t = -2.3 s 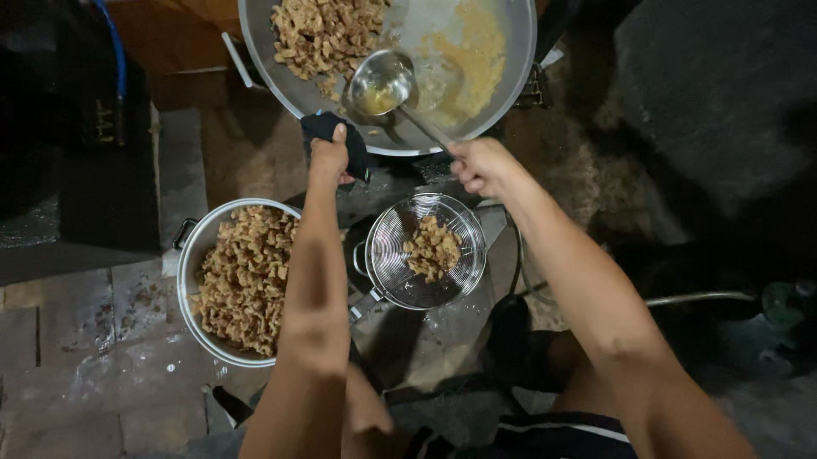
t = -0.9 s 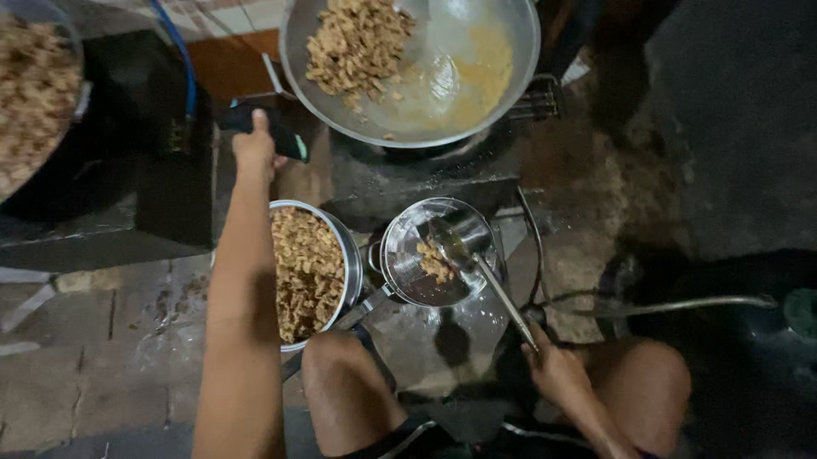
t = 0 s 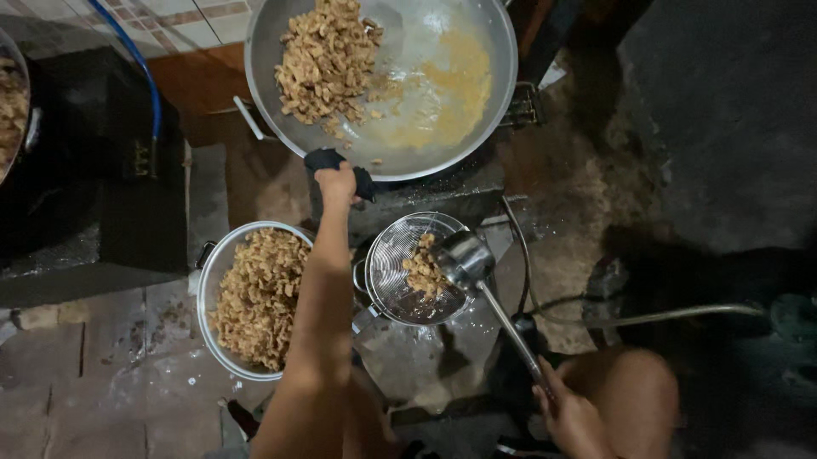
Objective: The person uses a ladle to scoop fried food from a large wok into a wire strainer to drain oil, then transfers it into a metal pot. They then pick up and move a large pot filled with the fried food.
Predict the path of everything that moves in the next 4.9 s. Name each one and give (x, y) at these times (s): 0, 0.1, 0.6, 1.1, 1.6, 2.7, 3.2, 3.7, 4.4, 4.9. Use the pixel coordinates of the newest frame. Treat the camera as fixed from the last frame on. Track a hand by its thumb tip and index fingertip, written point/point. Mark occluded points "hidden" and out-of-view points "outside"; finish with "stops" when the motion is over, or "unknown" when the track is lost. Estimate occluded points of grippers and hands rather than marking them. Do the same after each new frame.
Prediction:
long-handled steel ladle: (471, 269) (473, 270) (499, 232) (384, 8) (373, 26) (357, 96) (351, 107) (374, 4) (375, 83) (376, 7)
dark cloth pot holder with green lining: (340, 168) (339, 166) (334, 171) (321, 184) (322, 176) (324, 174) (326, 171) (321, 172) (328, 171) (328, 171)
large metal wok: (380, 64) (378, 62) (376, 72) (353, 65) (347, 60) stops
left hand: (344, 159)/(328, 173) (346, 158)/(332, 174) (341, 161)/(337, 173) (323, 169)/(313, 180) (320, 162)/(312, 171) (326, 160)/(318, 165) stops
right hand: (538, 391)/(544, 356) (542, 395)/(548, 366) (611, 389)/(592, 366) (454, 96)/(453, 66) (446, 88)/(433, 61) (481, 136)/(461, 111) (475, 134)/(438, 109) (443, 90)/(439, 47) (469, 136)/(452, 106) (427, 66)/(430, 53)

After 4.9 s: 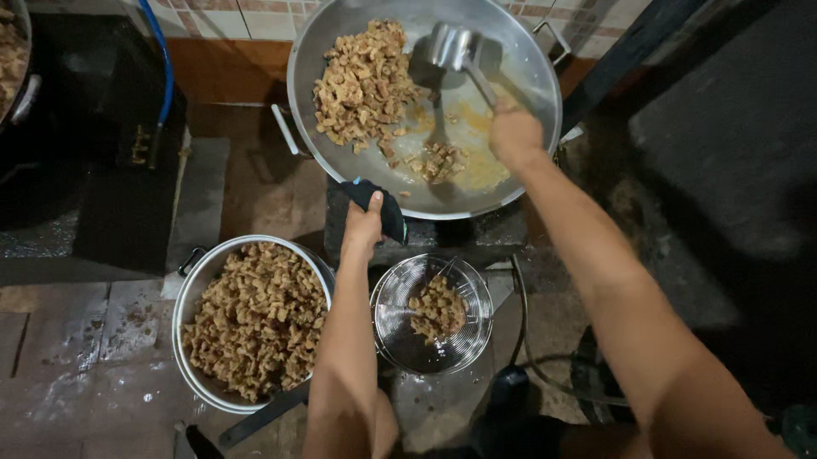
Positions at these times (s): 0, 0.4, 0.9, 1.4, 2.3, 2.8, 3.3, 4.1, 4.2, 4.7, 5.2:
long-handled steel ladle: (460, 55) (446, 125) (484, 79) (448, 140) (404, 156) (475, 133) (426, 145) (518, 120) (502, 137) (428, 169) (442, 165)
large metal wok: (424, 99) (424, 96) (427, 96) (425, 95) (427, 93) (432, 102) (440, 102) stops
left hand: (380, 195)/(369, 196) (382, 192)/(373, 192) (382, 193)/(375, 196) (383, 191)/(372, 192) (380, 190)/(378, 189) (382, 194)/(377, 194) (387, 194)/(382, 196) (384, 194)/(384, 198) (385, 196)/(377, 195) (388, 195)/(387, 200) (386, 191)/(386, 196)
right hand: (498, 121)/(502, 108) (523, 207)/(512, 167) (539, 154)/(539, 124) (539, 218)/(520, 178) (486, 236)/(485, 208) (555, 228)/(543, 187) (470, 247)/(471, 206) (558, 192)/(569, 182) (555, 214)/(562, 203) (490, 245)/(486, 234) (523, 259)/(500, 257)

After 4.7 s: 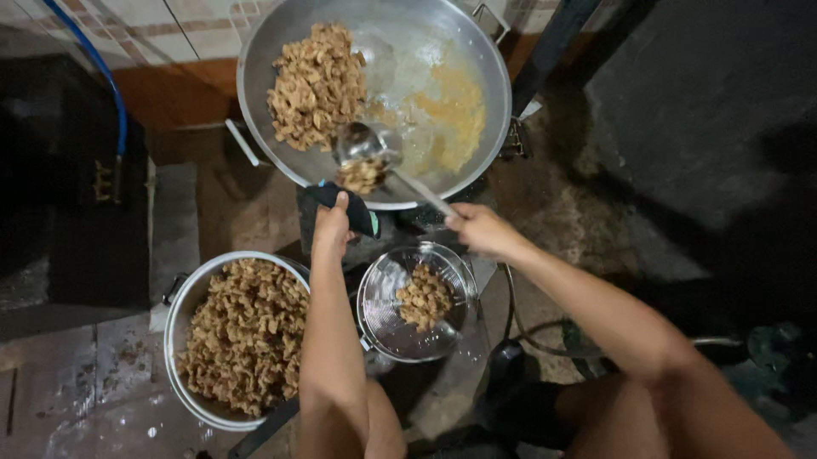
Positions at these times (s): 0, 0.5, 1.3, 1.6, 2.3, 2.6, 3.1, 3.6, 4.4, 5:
long-handled steel ladle: (375, 158) (384, 151) (459, 296) (462, 293) (434, 116) (429, 88) (373, 152) (449, 174) (464, 287) (470, 164)
large metal wok: (374, 94) (375, 92) (380, 118) (377, 120) (376, 104) (365, 92) (374, 87) (377, 121) (379, 121) (376, 109)
left hand: (344, 192)/(346, 197) (342, 188)/(344, 193) (348, 195)/(340, 199) (347, 199)/(338, 204) (344, 194)/(338, 201) (337, 187)/(329, 192) (342, 184)/(338, 190) (349, 193)/(341, 199) stops
right hand: (449, 221)/(445, 211) (480, 227)/(459, 229) (542, 406)/(541, 379) (544, 419)/(543, 380) (509, 209)/(511, 212) (481, 153)/(485, 139) (449, 202)/(448, 207) (558, 294)/(545, 283) (539, 394)/(540, 365) (562, 294)/(554, 279)

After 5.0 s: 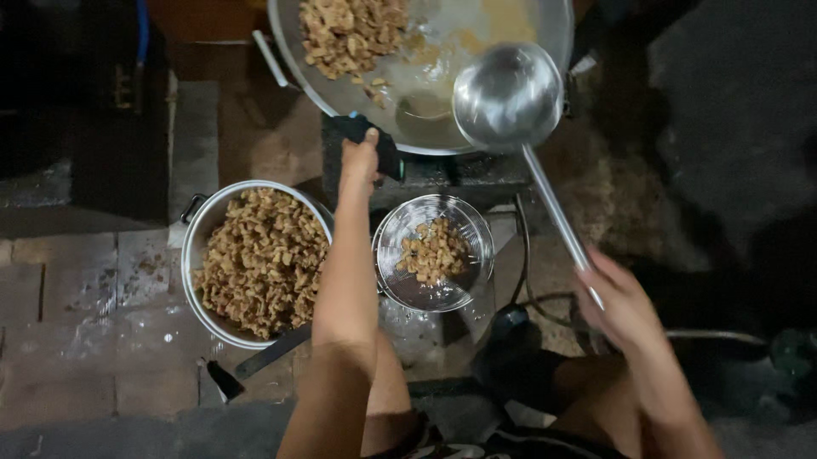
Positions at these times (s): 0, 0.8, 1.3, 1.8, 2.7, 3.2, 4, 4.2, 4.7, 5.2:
long-handled steel ladle: (516, 117) (455, 66) (463, 98) (502, 216) (521, 228) (404, 74) (391, 97) (448, 99) (481, 53) (408, 87)
large metal wok: (420, 38) (413, 13) (420, 32) (423, 66) (413, 45) (406, 32) (414, 29) (413, 25) (411, 17) (419, 21)
left hand: (375, 129)/(364, 135) (373, 126)/(358, 124) (379, 126)/(364, 122) (378, 133)/(347, 135) (370, 136)/(359, 136) (367, 135)/(356, 137) (369, 127)/(346, 129) (369, 132)/(356, 129) stops
right hand: (586, 272)/(580, 255) (494, 148)/(503, 139) (543, 204)/(531, 197) (570, 360)/(563, 334) (594, 373)/(582, 354) (464, 175)/(467, 138) (492, 170)/(477, 134) (555, 168)/(534, 130) (534, 127)/(540, 114) (463, 162)/(466, 164)

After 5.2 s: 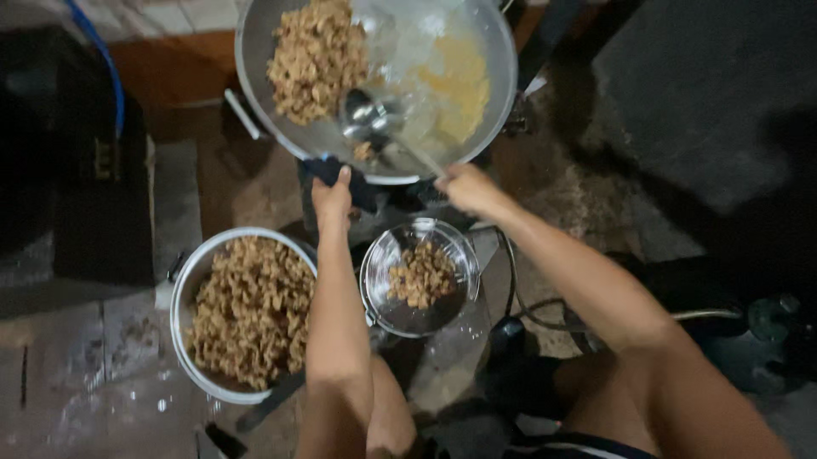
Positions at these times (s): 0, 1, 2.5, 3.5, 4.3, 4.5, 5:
long-handled steel ladle: (375, 125) (449, 91) (478, 261) (476, 132) (395, 134) (419, 111) (455, 136)
dark cloth pot holder with green lining: (340, 179) (341, 181) (287, 158) (293, 166) (297, 191) (296, 213) (304, 218)
large metal wok: (375, 66) (379, 62) (396, 83) (378, 75) stops
left hand: (347, 169)/(334, 167) (347, 169)/(336, 171) (301, 152)/(284, 159) (302, 155)/(284, 161) (304, 185)/(282, 187) (299, 203)/(282, 202) (302, 214)/(284, 214)
right hand: (438, 184)/(442, 186) (492, 144)/(494, 139) (562, 372)/(562, 337) (565, 271)/(545, 273) (461, 183)/(461, 182) (500, 170)/(493, 170) (564, 251)/(550, 245)

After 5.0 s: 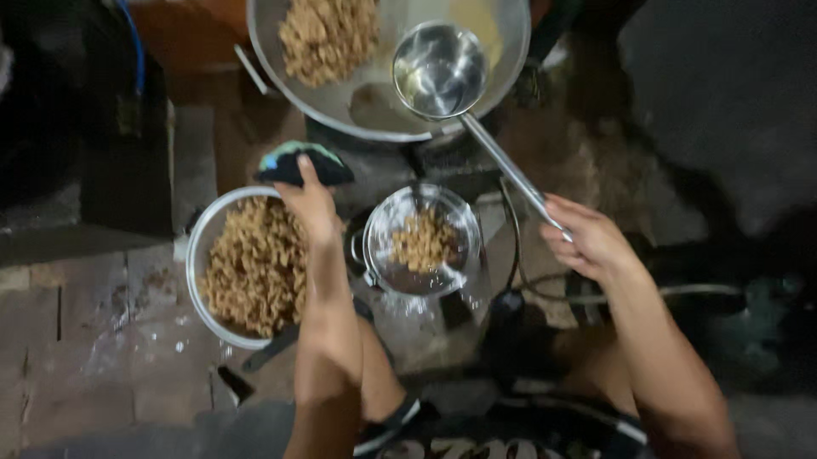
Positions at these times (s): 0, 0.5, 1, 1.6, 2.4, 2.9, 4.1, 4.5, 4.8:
long-handled steel ladle: (451, 87) (465, 219) (479, 230) (391, 70) (365, 82) (429, 109) (516, 128) (448, 34) (423, 64)
dark cloth pot holder with green lining: (304, 164) (308, 178) (301, 189) (287, 183) (287, 182) (299, 181) (338, 119) (338, 129) (344, 122)
left hand: (302, 159)/(286, 160) (310, 180)/(286, 183) (306, 194)/(288, 180) (295, 188)/(271, 179) (288, 190)/(271, 179) (304, 189)/(284, 176) (348, 110)/(345, 126) (348, 121)/(335, 128) (353, 119)/(347, 139)
right hand: (550, 206)/(539, 202) (523, 325)/(529, 301) (547, 327)/(548, 308) (455, 144)/(457, 118) (454, 143)/(446, 132) (547, 231)/(537, 210) (590, 270)/(586, 253) (489, 99)/(494, 86) (461, 127)/(462, 119)

